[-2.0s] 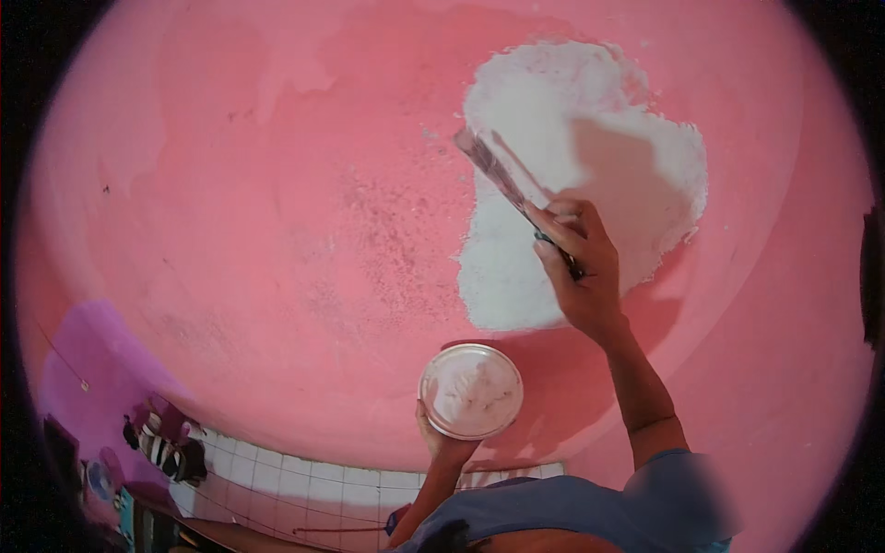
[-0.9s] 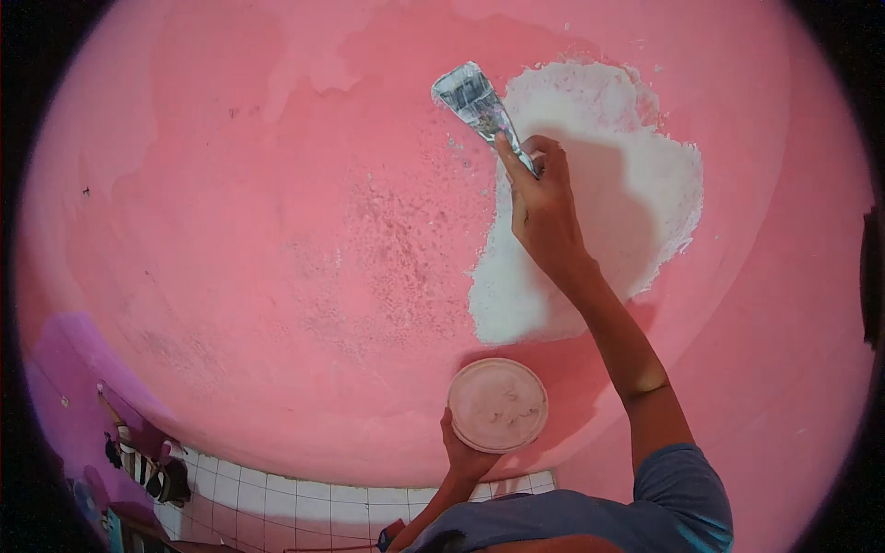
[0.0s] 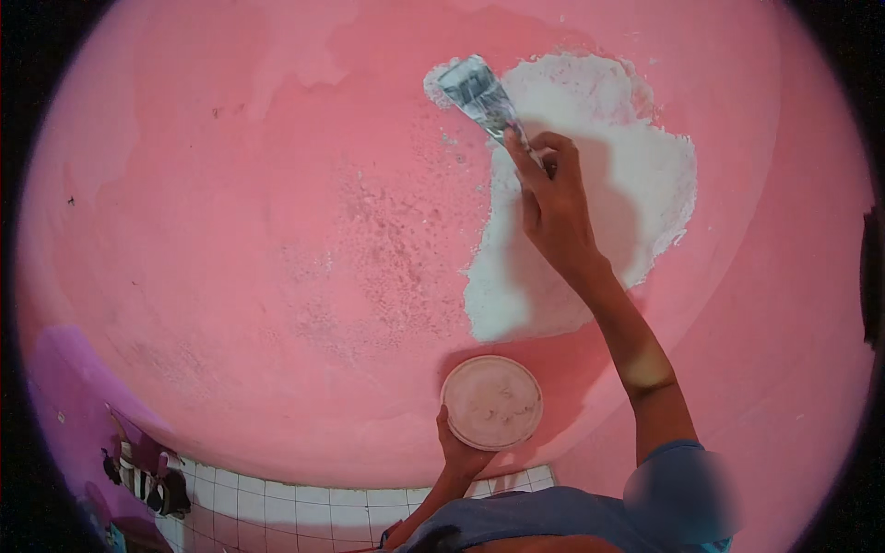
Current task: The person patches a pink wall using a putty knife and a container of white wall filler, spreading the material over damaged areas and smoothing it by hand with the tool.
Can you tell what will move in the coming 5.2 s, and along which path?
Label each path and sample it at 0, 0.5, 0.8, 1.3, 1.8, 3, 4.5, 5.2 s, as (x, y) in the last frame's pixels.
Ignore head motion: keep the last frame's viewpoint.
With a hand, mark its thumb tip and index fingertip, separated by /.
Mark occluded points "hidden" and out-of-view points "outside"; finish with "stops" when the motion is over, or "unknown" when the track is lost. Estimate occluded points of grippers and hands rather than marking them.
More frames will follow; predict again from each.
metal putty knife with black handle: (503, 120) (502, 157) (521, 203) (521, 200) (551, 377) (512, 395) (516, 408) (505, 396)
round white plastic lid with wall filler: (491, 402) (491, 403) (477, 402) (470, 387) (437, 393) hidden (435, 397) (436, 395)
right hand: (530, 187)/(512, 136) (531, 215)/(513, 169) (546, 254)/(527, 212) (562, 252)/(539, 210) (576, 371)/(559, 369) (540, 402)/(527, 388) (533, 415)/(514, 405) (534, 410)/(517, 398)

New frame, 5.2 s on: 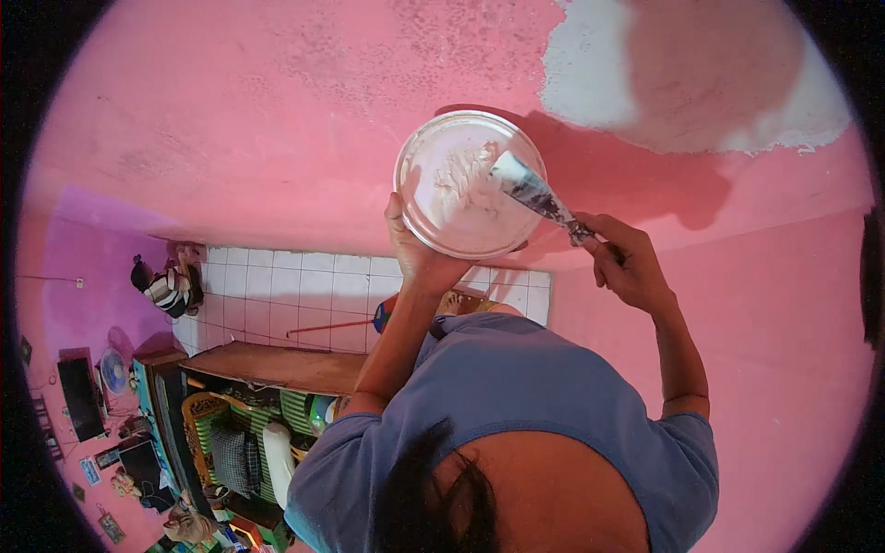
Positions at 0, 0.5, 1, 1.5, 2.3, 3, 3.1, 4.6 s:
metal putty knife with black handle: (559, 213) (534, 233) (558, 221) (541, 232) (562, 225) (582, 218) (582, 221) hidden
round white plastic lid with wall filler: (470, 184) (470, 191) (467, 194) (474, 199) (472, 198) (475, 193) (479, 195) (495, 194)
left hand: (388, 194)/(444, 163) (392, 197)/(453, 167) (391, 203)/(444, 170) (396, 202)/(452, 171) (396, 198)/(453, 170) (404, 200)/(459, 176) (406, 199)/(458, 177) (423, 193)/(480, 164)
right hand: (588, 246)/(573, 222) (579, 262)/(552, 237) (591, 248)/(578, 228) (583, 254)/(560, 238) (597, 249)/(578, 233) (616, 231)/(598, 222) (616, 232)/(598, 224) unknown

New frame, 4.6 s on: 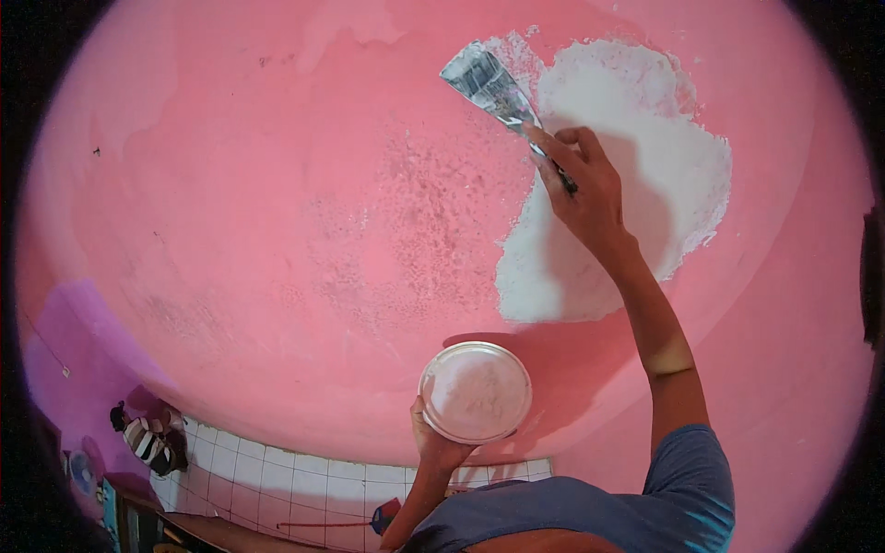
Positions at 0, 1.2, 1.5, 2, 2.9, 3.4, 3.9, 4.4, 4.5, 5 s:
metal putty knife with black handle: (517, 118) (525, 138) (532, 135) (538, 194) (537, 176) (526, 204) (534, 181) (537, 197) (535, 206) (525, 226)
right hand: (540, 162)/(531, 129) (544, 186)/(538, 149) (550, 183)/(548, 143) (548, 234)/(545, 200) (541, 225)/(543, 180) (528, 248)/(529, 206) (536, 227)/(536, 185) (538, 234)/(537, 201) (535, 247)/(537, 214) (524, 262)/(528, 232)

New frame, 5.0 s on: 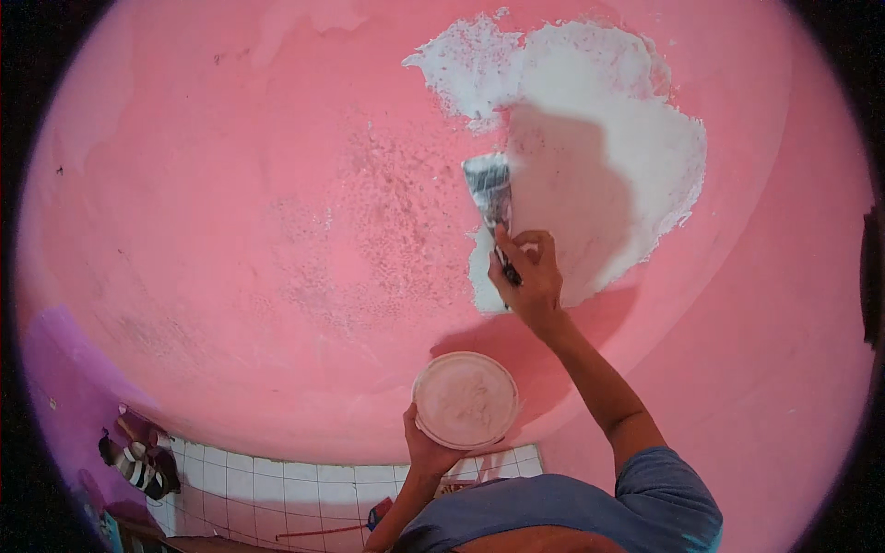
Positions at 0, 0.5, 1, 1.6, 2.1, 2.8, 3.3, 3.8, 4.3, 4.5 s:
metal putty knife with black handle: (495, 214) (500, 217) (499, 138) (474, 149) (456, 135) (448, 171) (453, 202) (488, 159) (502, 166) (492, 335)
round white plastic lid with wall filler: hidden (471, 398) (475, 397) (474, 395) (468, 399) (461, 403) (464, 402) (462, 399) (459, 396) (443, 385)
right hand: (496, 251)/(499, 221) (499, 250)/(502, 227) (493, 182)/(496, 149) (476, 192)/(473, 161) (455, 183)/(452, 149) (450, 210)/(447, 181) (457, 239)/(454, 210) (486, 190)/(490, 160) (504, 219)/(509, 182) (510, 360)/(501, 328)

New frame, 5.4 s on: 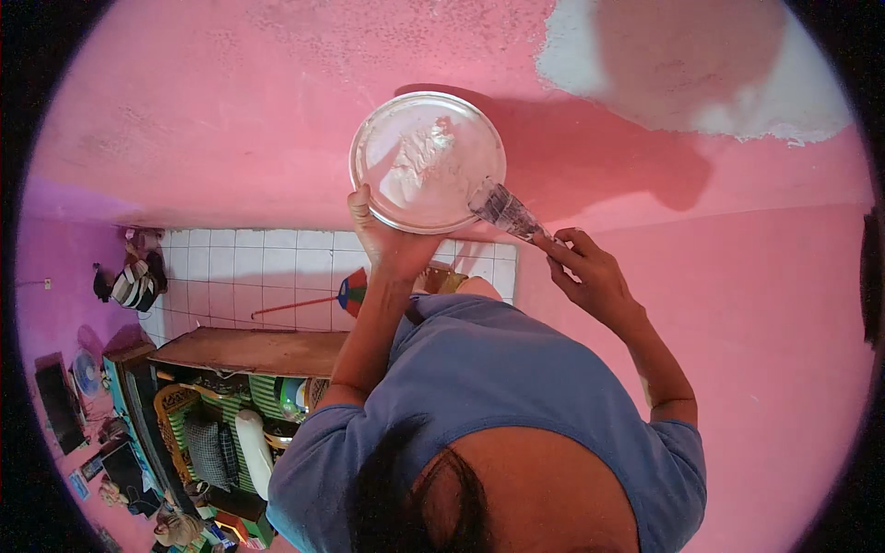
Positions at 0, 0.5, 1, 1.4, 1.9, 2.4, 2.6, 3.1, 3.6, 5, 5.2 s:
metal putty knife with black handle: (530, 232) (574, 231) (579, 221) (581, 205) (565, 220) (565, 225) (557, 238) (533, 249) (527, 210) (558, 213) (549, 210)
right hand: (553, 264)/(538, 234) (595, 268)/(578, 235) (595, 253)/(585, 221) (603, 225)/(588, 192) (589, 240)/(573, 209) (587, 241)/(571, 216) (576, 249)/(559, 225) (556, 256)/(538, 238) (551, 240)/(535, 204) (580, 234)/(566, 207) (577, 238)/(563, 206)

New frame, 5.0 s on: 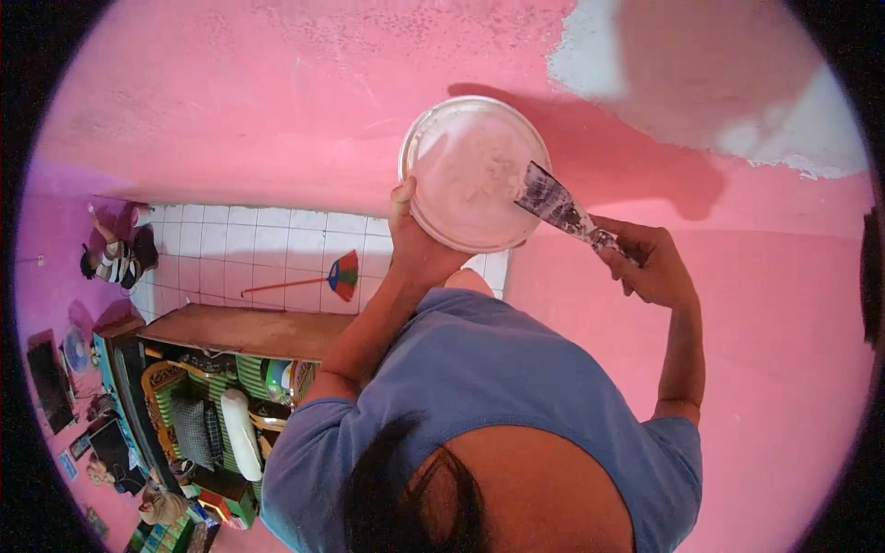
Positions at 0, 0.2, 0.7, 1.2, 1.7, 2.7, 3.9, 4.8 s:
metal putty knife with black handle: (584, 228) (575, 224) (667, 120) hidden (668, 2) hidden (612, 2) outside
round white plastic lid with wall filler: (474, 174) (488, 184) (492, 160) (494, 173) (492, 169) (485, 170) (483, 165) (477, 160)
left hand: (390, 178)/(470, 149) (438, 192)/(461, 155) (395, 167)/(464, 125) (403, 176)/(474, 133) (400, 171)/(468, 130) (397, 174)/(466, 135) (401, 174)/(457, 135) (398, 173)/(450, 134)
right hand: (603, 250)/(591, 222) (600, 253)/(587, 221) (667, 202)/(672, 147) (691, 37)/outside (655, 70)/(680, 23) outside (592, 50)/(620, 9) outside

